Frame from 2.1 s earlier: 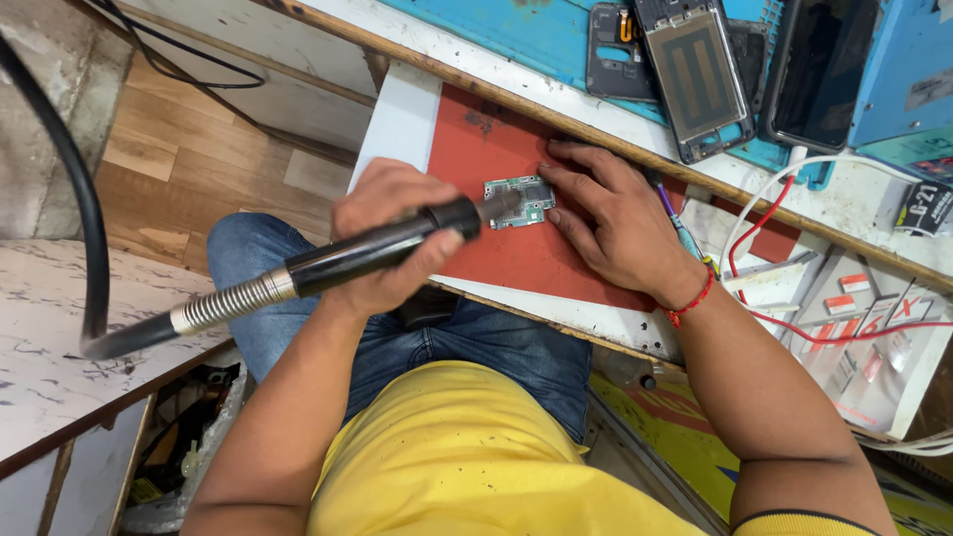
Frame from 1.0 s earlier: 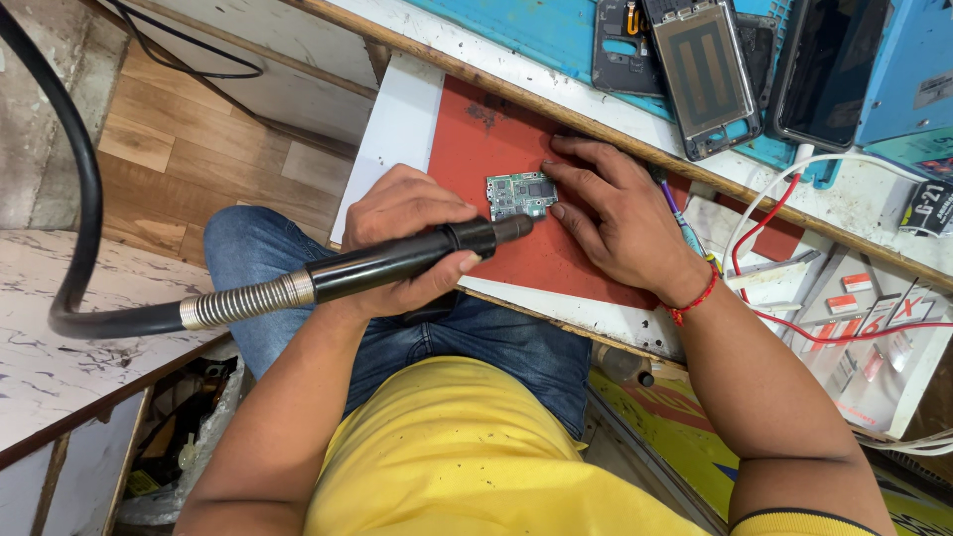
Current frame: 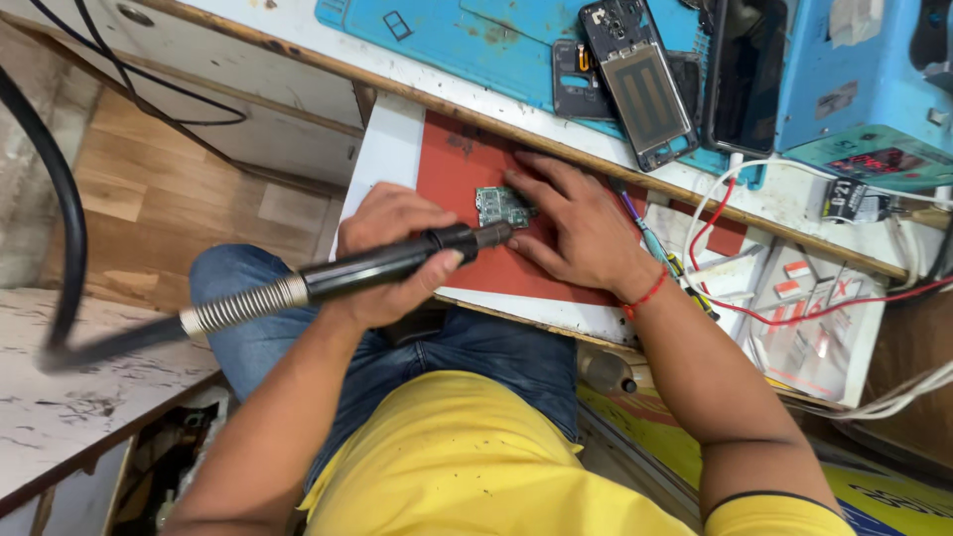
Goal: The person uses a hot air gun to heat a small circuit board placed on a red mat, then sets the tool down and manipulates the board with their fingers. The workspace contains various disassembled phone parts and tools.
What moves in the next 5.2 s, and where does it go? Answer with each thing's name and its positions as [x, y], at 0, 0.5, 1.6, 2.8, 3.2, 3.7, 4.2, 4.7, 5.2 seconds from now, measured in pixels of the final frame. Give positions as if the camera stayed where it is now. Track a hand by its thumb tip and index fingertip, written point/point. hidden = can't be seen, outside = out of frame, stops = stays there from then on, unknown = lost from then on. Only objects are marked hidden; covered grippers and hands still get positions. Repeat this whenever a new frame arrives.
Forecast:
black hot air gun: [378, 265] [335, 245] [349, 263] [333, 267] [333, 262] [343, 251] stops
small green circuit board: [505, 207] [508, 221] [498, 208] [495, 207] [489, 215] stops
left hand: [454, 251]/[442, 217] [419, 231]/[408, 202] [425, 236]/[404, 205] [424, 245]/[410, 222] [419, 231]/[402, 202] [433, 237]/[418, 206] [425, 237]/[412, 206] [429, 238]/[417, 207] [431, 226]/[414, 197]
right hand: [519, 244]/[513, 182] [520, 249]/[512, 195] [526, 221]/[521, 182] [525, 222]/[514, 181] [522, 226]/[512, 184] [524, 230]/[513, 190] [518, 229]/[509, 188] stops

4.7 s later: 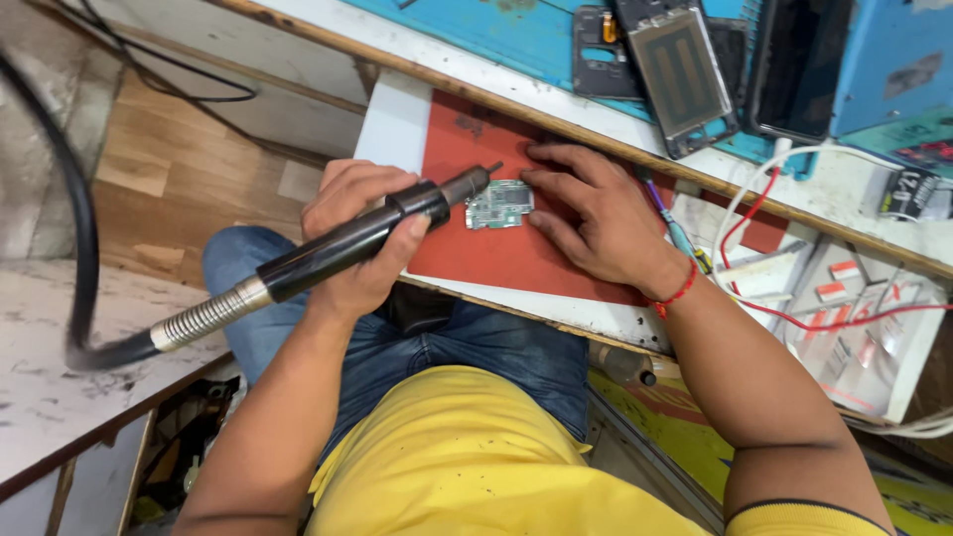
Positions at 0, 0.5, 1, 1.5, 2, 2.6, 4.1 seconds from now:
black hot air gun: [340, 247] [348, 244] [347, 256] [358, 260] [362, 264] [367, 270] [354, 253]
small green circuit board: [499, 204] [501, 204] [501, 200] [500, 196] [501, 199] [501, 199] [525, 219]
left hand: [437, 236]/[425, 201] [440, 223]/[423, 190] [447, 242]/[432, 206] [446, 250]/[434, 208] [452, 255]/[440, 215] [454, 265]/[443, 222] [437, 236]/[425, 207]

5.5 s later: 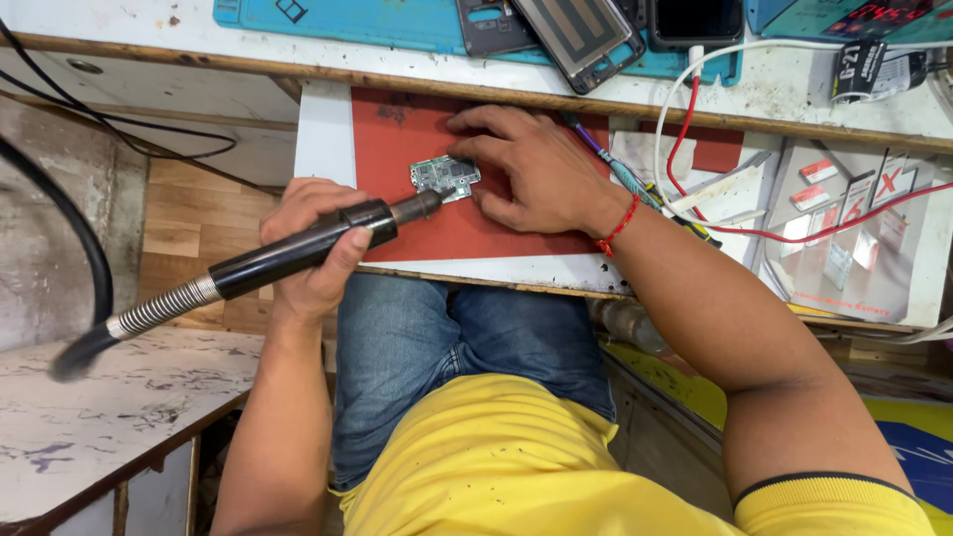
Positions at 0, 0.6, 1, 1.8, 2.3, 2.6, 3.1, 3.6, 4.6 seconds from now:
left hand: [366, 228]/[358, 200] [356, 221]/[345, 197] [355, 211]/[339, 186] [373, 230]/[355, 193] [364, 233]/[348, 199] [360, 223]/[340, 191] [358, 217]/[346, 189] [362, 218]/[348, 190] [360, 212]/[348, 179]
right hand: [485, 201]/[456, 155] [487, 198]/[457, 158] [482, 188]/[456, 146] [474, 186]/[455, 149] [472, 177]/[455, 141] [476, 185]/[452, 136] stops

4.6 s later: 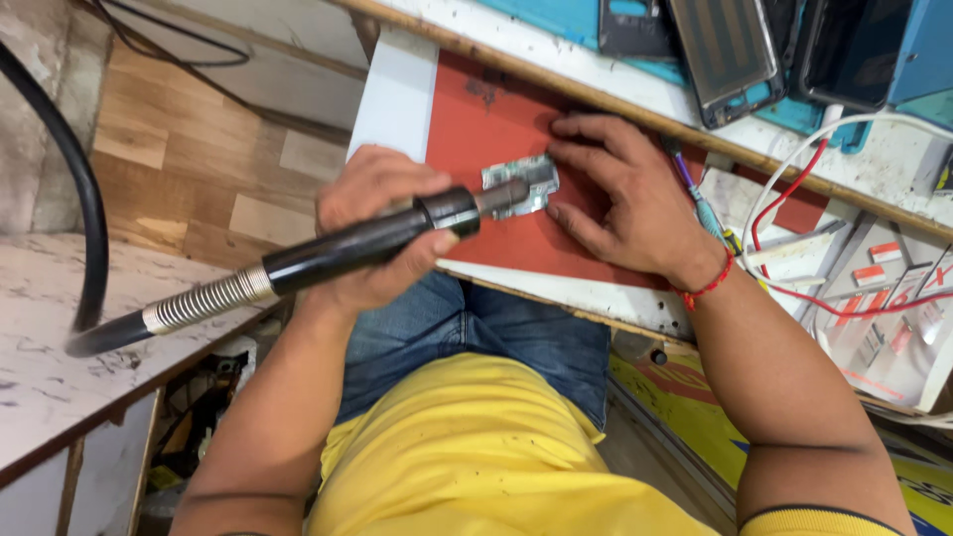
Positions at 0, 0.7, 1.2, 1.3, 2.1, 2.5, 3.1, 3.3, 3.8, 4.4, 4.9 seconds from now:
black hot air gun: [354, 246] [360, 253] [346, 244] [339, 246] [316, 244] [329, 251] [343, 254] [352, 250] [346, 251] [361, 259] [340, 248]
small green circuit board: [521, 185] [510, 193] [519, 178] [520, 183] [513, 193] [517, 197] [515, 204] stops
left hand: [449, 227]/[435, 181] [450, 241]/[437, 196] [443, 230]/[423, 184] [434, 214]/[416, 182] [423, 225]/[411, 187] [428, 226]/[418, 191] [441, 246]/[431, 210] [450, 251]/[441, 208] [445, 247]/[434, 206] [450, 246]/[435, 201] [444, 232]/[428, 199]
right hand: [557, 208]/[550, 149] [556, 207]/[545, 162] [557, 191]/[553, 146] [557, 195]/[552, 148] [555, 206]/[548, 156] [556, 207]/[550, 162] [553, 217]/[545, 170] [551, 218]/[544, 173] [546, 218]/[538, 167] stops

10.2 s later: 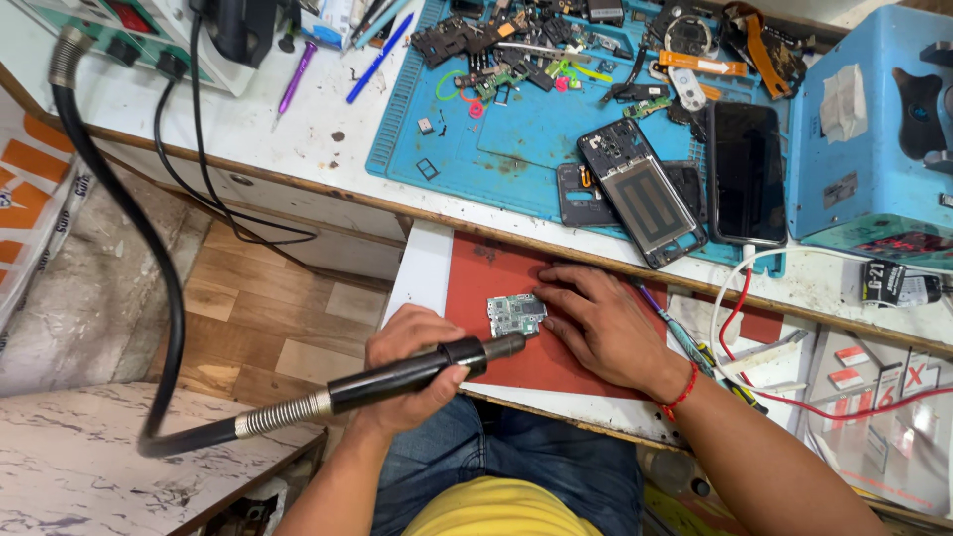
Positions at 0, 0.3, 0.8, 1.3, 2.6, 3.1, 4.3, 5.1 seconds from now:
black hot air gun: [395, 378] [388, 375] [389, 374] [383, 367] [376, 360] [377, 360] [373, 360] [382, 359]

